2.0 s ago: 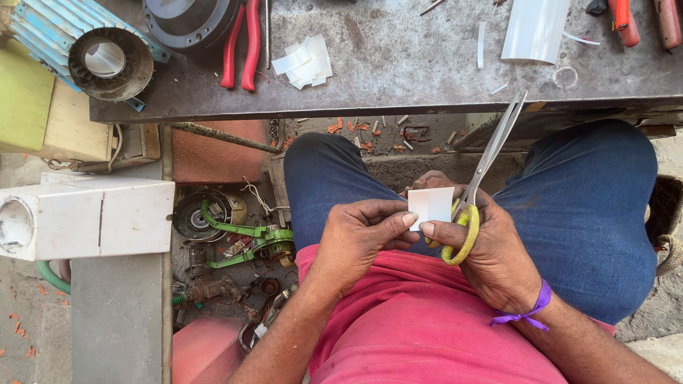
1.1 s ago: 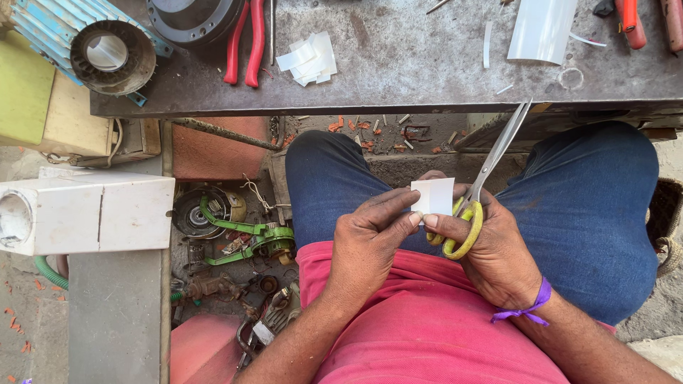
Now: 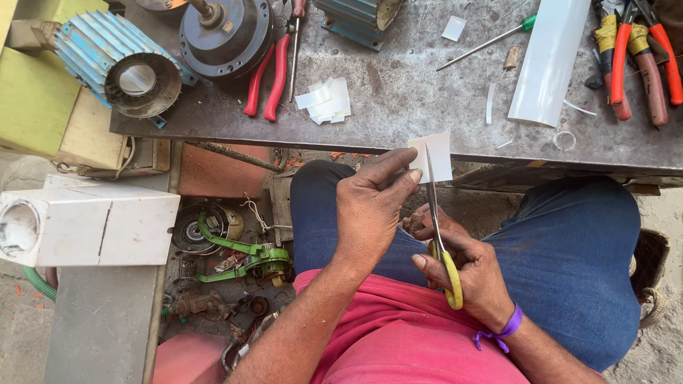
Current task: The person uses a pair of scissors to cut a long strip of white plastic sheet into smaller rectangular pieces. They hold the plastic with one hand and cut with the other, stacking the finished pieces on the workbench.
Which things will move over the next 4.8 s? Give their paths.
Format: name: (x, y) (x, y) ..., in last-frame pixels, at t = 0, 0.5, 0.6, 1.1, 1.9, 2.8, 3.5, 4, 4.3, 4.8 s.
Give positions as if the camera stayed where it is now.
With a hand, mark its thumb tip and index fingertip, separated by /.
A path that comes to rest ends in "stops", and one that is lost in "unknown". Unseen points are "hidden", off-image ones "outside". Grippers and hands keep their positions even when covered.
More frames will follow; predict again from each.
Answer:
yellow-handled scissors: (438, 237) (442, 224) (446, 217) (449, 208) (493, 184) (502, 223) (465, 259) (457, 292) (458, 291) (459, 285)
white plastic piece: (429, 158) (438, 144) (442, 148) (439, 147) (428, 232) (427, 254) (406, 249) (405, 240) stops
left hand: (416, 176)/(414, 155) (427, 161)/(422, 138) (432, 163)/(428, 141) (436, 164)/(430, 144) (421, 246)/(427, 221) (428, 252)/(437, 232) (397, 251)/(409, 246) (394, 241)/(406, 238) stops
right hand: (417, 262)/(418, 239) (423, 243)/(423, 228) (425, 234)/(425, 218) (429, 223)/(431, 205) (446, 215)/(462, 186) (449, 244)/(472, 215) (453, 307)/(441, 273) (447, 334)/(440, 300) (448, 332)/(442, 299) (452, 320)/(447, 299)

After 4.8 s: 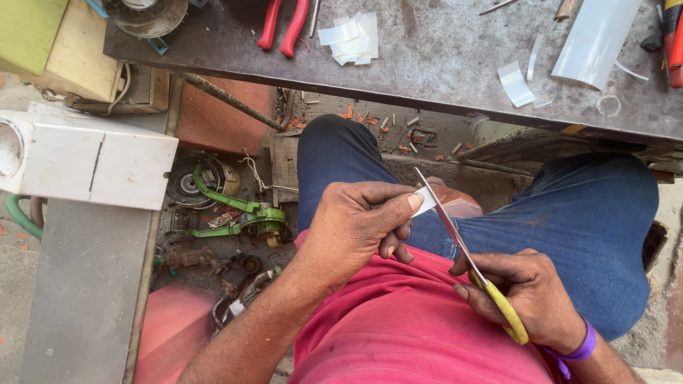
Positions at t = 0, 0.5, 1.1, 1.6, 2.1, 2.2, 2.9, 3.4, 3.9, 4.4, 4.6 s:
yellow-handled scissors: (470, 259) (500, 221) (567, 72) (548, 127) (496, 147) (503, 146) (505, 175) (500, 187) stops
white plastic piece: (423, 201) (408, 177) hidden hidden hidden hidden hidden hidden hidden hidden hidden
small white plastic rectangle: (515, 84) (515, 84) (533, 80) (508, 130) (463, 156) (469, 154) (454, 188) (451, 188) (447, 187) stops
left hand: (412, 200)/(423, 201) (401, 176)/(409, 170) (324, 27)/(319, 28) (351, 47)/(338, 34) (343, 33)/(331, 17) (339, 28)/(329, 19) (439, 190)/(435, 182) (437, 186)/(438, 185) (432, 189)/(432, 179) stops
right hand: (459, 294)/(455, 272) (472, 239)/(487, 207) (523, 96)/(573, 97) (498, 146)/(523, 126) (457, 169)/(475, 148) (463, 168)/(480, 147) (461, 205)/(469, 178) (460, 203)/(470, 179) (456, 205)/(468, 180) stops

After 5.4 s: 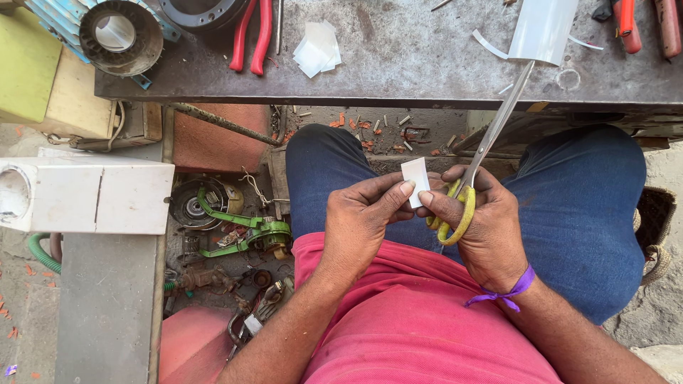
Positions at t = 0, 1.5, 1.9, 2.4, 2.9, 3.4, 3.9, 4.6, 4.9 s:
yellow-handled scissors: (470, 176) (465, 175) (465, 174) (467, 174) (467, 177) (434, 199) (429, 198) (428, 192) (429, 182)
small white plastic rectangle: (416, 181) (413, 183) (413, 184) (414, 181) (414, 180) (384, 126) (391, 118) (392, 116) (401, 125)
left hand: (407, 187)/(410, 176) (403, 189)/(406, 180) (403, 189)/(405, 176) (410, 197)/(408, 178) (409, 196)/(407, 177) (380, 139)/(373, 119) (387, 132)/(382, 113) (392, 129)/(386, 111) (400, 136)/(396, 117)
right hand: (431, 197)/(444, 174) (426, 198)/(439, 175) (426, 199)/(439, 175) (428, 198)/(441, 176) (430, 197)/(442, 177) (414, 229)/(415, 204) (410, 227)/(411, 208) (412, 215)/(413, 199) (412, 203)/(412, 185)

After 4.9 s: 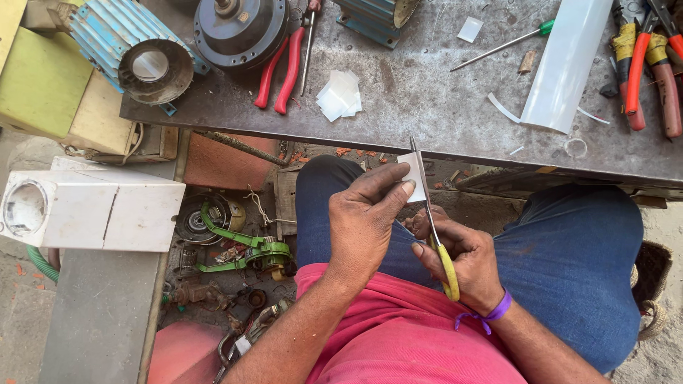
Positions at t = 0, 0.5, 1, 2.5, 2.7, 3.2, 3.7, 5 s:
yellow-handled scissors: (433, 230) (442, 236) (484, 209) (445, 288) (445, 287) (458, 248) (455, 229) (477, 118)
small white plastic rectangle: (412, 177) (410, 187) (418, 259) (383, 237) (385, 238) (376, 226) (336, 106) (388, 121)
left hand: (410, 189)/(407, 169) (409, 199)/(406, 178) (411, 261)/(418, 239) (376, 235)/(388, 235) (377, 235)/(389, 234) (370, 225)/(380, 223) (326, 104)/(319, 82) (353, 93)/(340, 71)
right hand: (415, 250)/(417, 231) (423, 250)/(425, 232) (434, 240)/(451, 210) (434, 321)/(434, 299) (437, 318)/(436, 303) (442, 271)/(439, 256) (441, 247)/(439, 227) (487, 155)/(492, 135)

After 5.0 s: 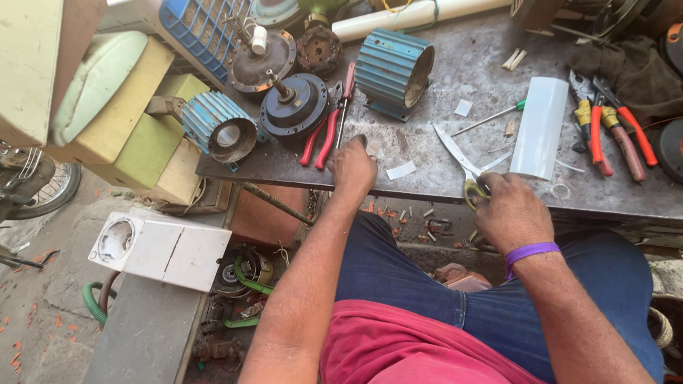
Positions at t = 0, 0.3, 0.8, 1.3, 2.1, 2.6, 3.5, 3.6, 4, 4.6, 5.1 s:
stack of white plastic pieces: (367, 158) (375, 198) (412, 291) (419, 290) (423, 282) (415, 275) (417, 277) (415, 275) (416, 277) (412, 277) (413, 283)
left hand: (372, 155)/(362, 140) (377, 197)/(384, 190) (427, 286)/(433, 278) (431, 286)/(436, 280) (434, 286)/(437, 273) (421, 277)/(428, 275) (422, 282)/(419, 268) (421, 281)/(420, 270) (422, 283)/(421, 274) (421, 283)/(421, 274) (423, 290)/(422, 280)
right hand: (480, 199)/(483, 183) (429, 247)/(450, 201) (413, 331)/(409, 257) (417, 326)/(418, 257) (417, 309)/(422, 252) (433, 283)/(445, 248) (436, 277)/(432, 269) (448, 271)/(443, 263) (439, 273)/(433, 266) (453, 267)/(445, 264) (443, 274)/(436, 267)

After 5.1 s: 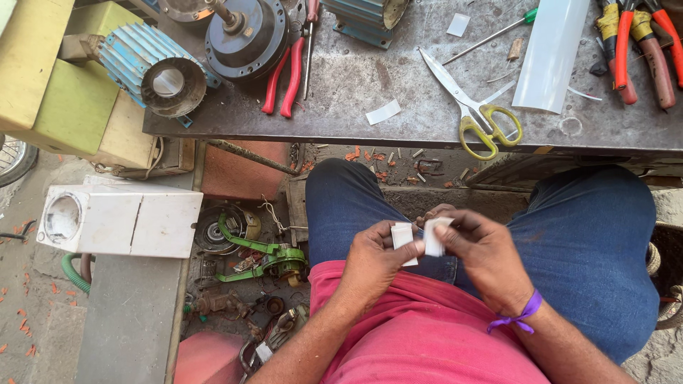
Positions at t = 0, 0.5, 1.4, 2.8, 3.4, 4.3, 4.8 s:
right hand: (439, 226)/(431, 218) (430, 240)/(422, 235) (440, 232)/(431, 222) (435, 233)/(427, 222) (429, 242)/(422, 230) (432, 238)/(423, 234) (431, 240)/(424, 228)

